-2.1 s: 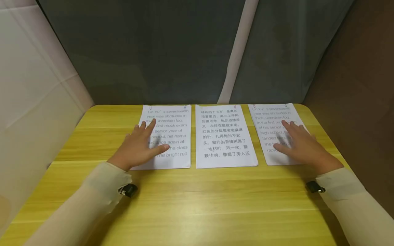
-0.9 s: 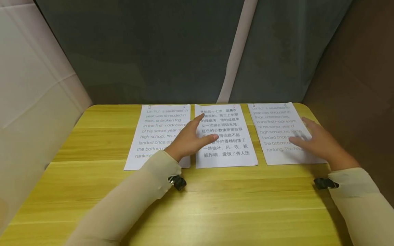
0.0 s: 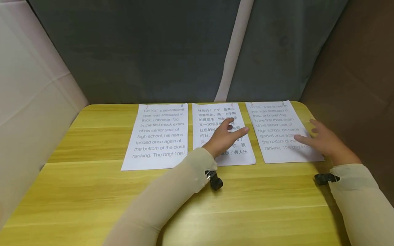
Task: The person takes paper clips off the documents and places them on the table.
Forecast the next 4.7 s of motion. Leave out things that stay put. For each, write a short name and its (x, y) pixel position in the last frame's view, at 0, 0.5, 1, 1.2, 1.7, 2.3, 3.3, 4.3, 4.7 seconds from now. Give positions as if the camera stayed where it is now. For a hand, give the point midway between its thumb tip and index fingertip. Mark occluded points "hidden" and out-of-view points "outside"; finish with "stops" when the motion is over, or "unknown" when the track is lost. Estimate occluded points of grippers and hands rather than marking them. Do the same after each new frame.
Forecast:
white document with English text: (278, 130) (278, 130) (278, 130) (278, 130) (279, 131) (281, 133) (282, 132) (274, 111) (264, 106)
green paper clip: (283, 104) (283, 104) (283, 104) (283, 104) (283, 104) (282, 106) (287, 99) (291, 70) (282, 67)
red paper clip: (251, 105) (251, 105) (251, 105) (251, 105) (251, 105) (250, 108) (253, 102) (250, 70) (242, 60)
left hand: (231, 123) (246, 126) (253, 129) (252, 128) (251, 128) (253, 128) (249, 128) (235, 113) (224, 109)
right hand: (295, 128) (296, 130) (296, 131) (295, 131) (296, 130) (295, 129) (297, 127) (291, 113) (281, 109)

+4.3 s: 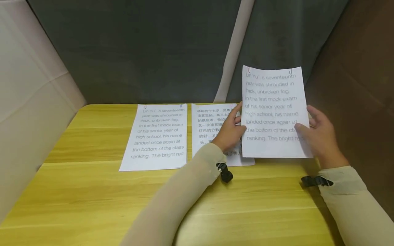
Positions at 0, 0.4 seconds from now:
white document with English text: (274, 111) (264, 107)
green paper clip: (291, 71) (282, 67)
red paper clip: (249, 70) (242, 60)
left hand: (234, 114) (223, 109)
right hand: (291, 114) (281, 110)

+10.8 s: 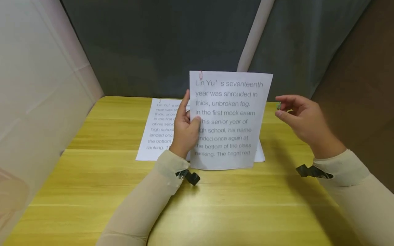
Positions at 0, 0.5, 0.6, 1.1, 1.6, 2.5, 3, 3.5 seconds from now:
green paper clip: (278, 106) (272, 135) (271, 140) (265, 159) (262, 169) stops
right hand: (266, 106) (260, 136) (259, 141) (254, 159) (251, 169) (251, 155) (246, 124) (231, 98)

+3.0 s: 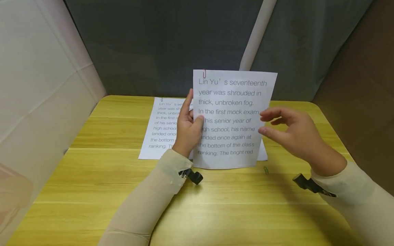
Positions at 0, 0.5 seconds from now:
right hand: (250, 123) (235, 97)

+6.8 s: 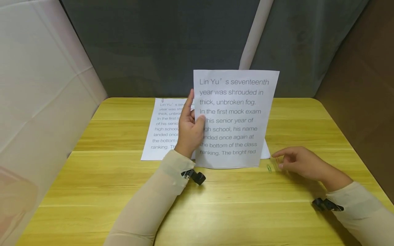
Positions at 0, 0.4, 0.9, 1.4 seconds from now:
right hand: (266, 161) (264, 166) (264, 167) (263, 144)

